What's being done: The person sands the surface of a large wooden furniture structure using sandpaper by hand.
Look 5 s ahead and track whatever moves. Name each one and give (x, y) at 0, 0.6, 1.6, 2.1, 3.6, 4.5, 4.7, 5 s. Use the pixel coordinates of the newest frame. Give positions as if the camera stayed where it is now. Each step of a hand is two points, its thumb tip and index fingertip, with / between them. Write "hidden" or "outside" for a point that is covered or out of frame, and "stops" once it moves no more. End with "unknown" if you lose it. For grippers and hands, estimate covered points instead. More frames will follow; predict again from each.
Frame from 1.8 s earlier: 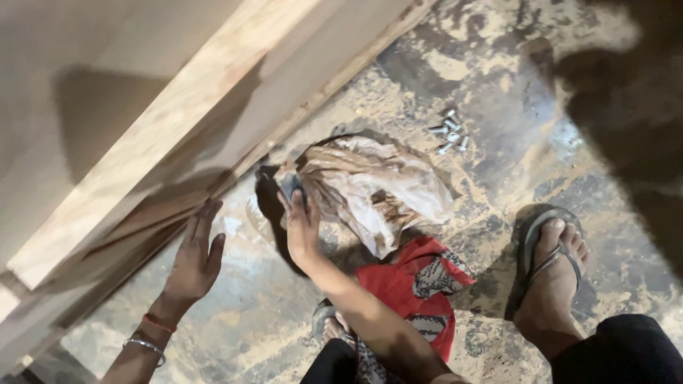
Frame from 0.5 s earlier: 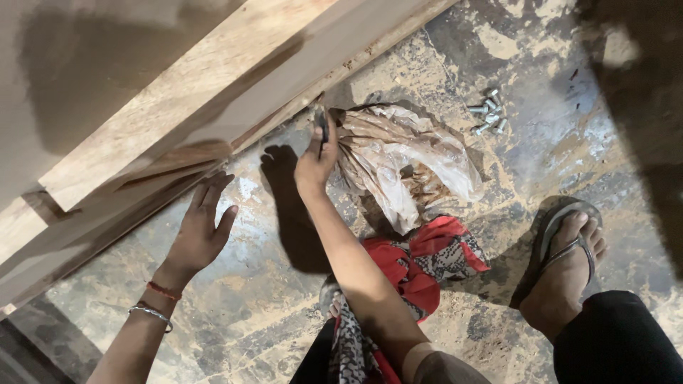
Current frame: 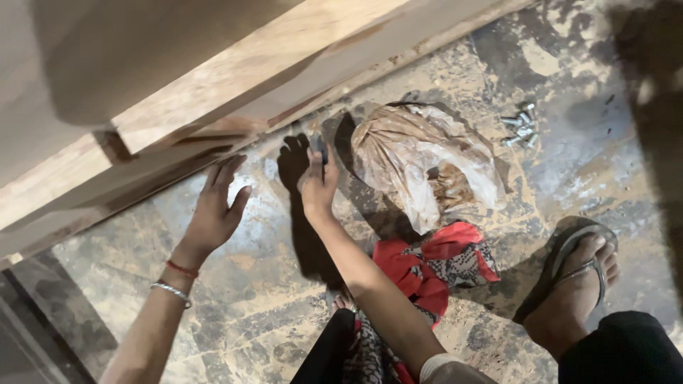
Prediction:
metal putty scraper with dark blue grip: (318, 147) (277, 145) (241, 140) (262, 142) (247, 146) (303, 219) (305, 207) (296, 173)
left hand: (247, 188)/(243, 158) (231, 192)/(225, 169) (229, 197)/(227, 174) (238, 201)/(236, 178) (257, 204)/(252, 182) (82, 200)/(56, 176) (121, 197)/(85, 137) (123, 190)/(88, 125)
right hand: (319, 154)/(320, 139) (278, 155)/(281, 139) (231, 151)/(242, 127) (265, 150)/(262, 138) (243, 165)/(248, 140) (310, 230)/(307, 214) (310, 218)/(298, 202) (298, 184)/(289, 159)

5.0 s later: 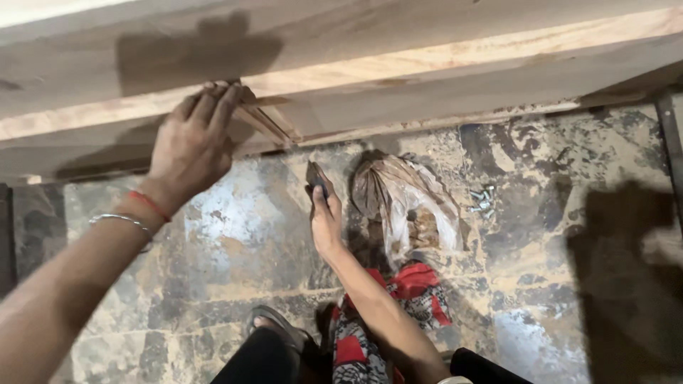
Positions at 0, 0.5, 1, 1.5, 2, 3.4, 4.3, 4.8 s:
metal putty scraper with dark blue grip: (317, 179) (301, 151) (312, 133) (301, 141) (310, 120) (292, 108) (292, 97) (318, 116)
left hand: (224, 129)/(234, 84) (235, 97)/(235, 72) (236, 102)/(236, 81) (237, 102)/(234, 81) (232, 99)/(233, 79) (222, 96)/(227, 70) (218, 90)/(221, 70) (215, 93)/(219, 74)
right hand: (317, 186)/(315, 169) (310, 170)/(296, 137) (318, 143)/(303, 124) (301, 147)/(291, 130) (311, 131)/(297, 113) (284, 110)/(279, 96) (284, 106)/(282, 86) (318, 121)/(321, 103)

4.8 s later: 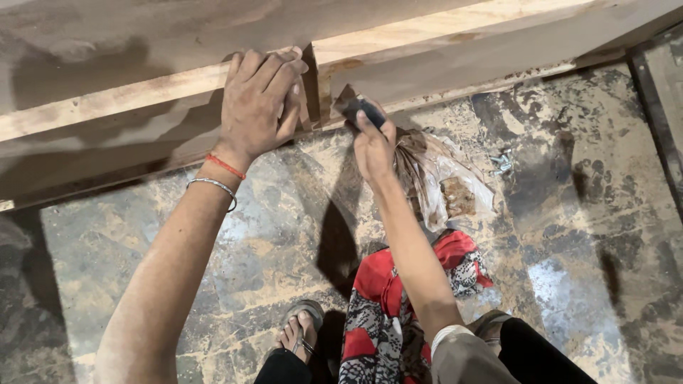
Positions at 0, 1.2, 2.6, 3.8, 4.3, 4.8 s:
metal putty scraper with dark blue grip: (356, 109) (324, 101) (332, 106) (350, 121) (319, 101) (315, 110)
left hand: (292, 88)/(301, 67) (294, 86)/(300, 66) (295, 91)/(302, 59) (272, 95)/(279, 69) stops
right hand: (359, 113)/(357, 97) (326, 112)/(312, 95) (342, 121)/(329, 100) (347, 132)/(337, 116) (319, 119)/(307, 94) (322, 122)/(304, 98)

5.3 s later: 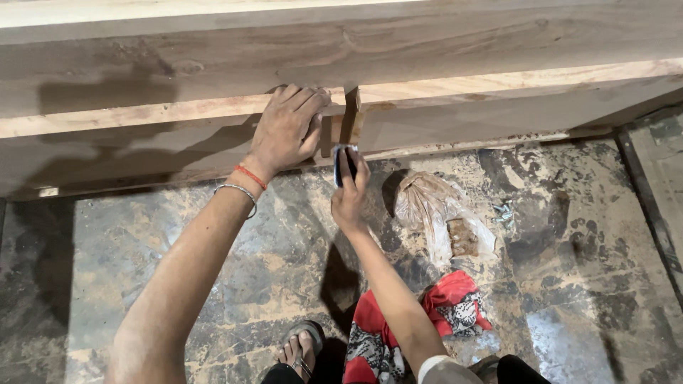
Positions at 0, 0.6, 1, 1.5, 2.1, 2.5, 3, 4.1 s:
metal putty scraper with dark blue grip: (345, 161) (339, 154) (344, 172) (335, 157) (339, 159) (343, 194) (332, 173) (332, 172)
left hand: (317, 120)/(326, 100) (317, 124)/(327, 100) (315, 125)/(326, 101) (311, 131)/(328, 99) (316, 131)/(330, 100) (317, 133)/(332, 101) (312, 134)/(331, 98) (311, 135)/(329, 99)
right hand: (345, 186)/(342, 156) (343, 166)/(333, 141) (340, 184)/(341, 160) (336, 174)/(333, 147) (344, 170)/(335, 151) (338, 192)/(344, 176) (332, 172)/(334, 164) (330, 173)/(339, 160)

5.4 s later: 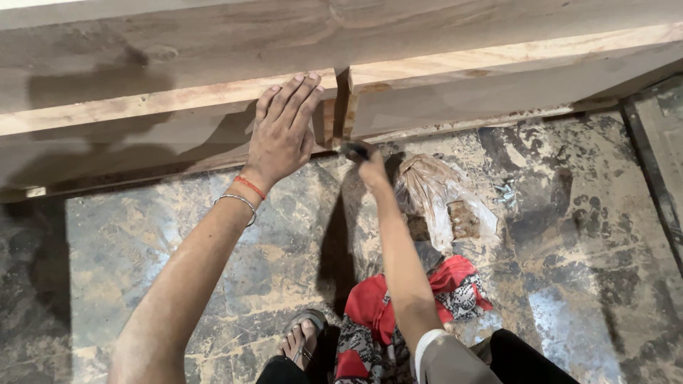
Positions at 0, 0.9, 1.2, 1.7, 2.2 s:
metal putty scraper with dark blue grip: (353, 151) (331, 174) (351, 167) (337, 156) (351, 166)
left hand: (304, 127)/(319, 86) (212, 237)/(227, 217) (218, 243)/(227, 230) (208, 253)/(217, 241) (222, 251)/(230, 238)
right hand: (351, 153)/(350, 144) (328, 175)/(328, 169) (347, 166)/(351, 158) (321, 161)/(345, 151) (343, 175)/(354, 161)

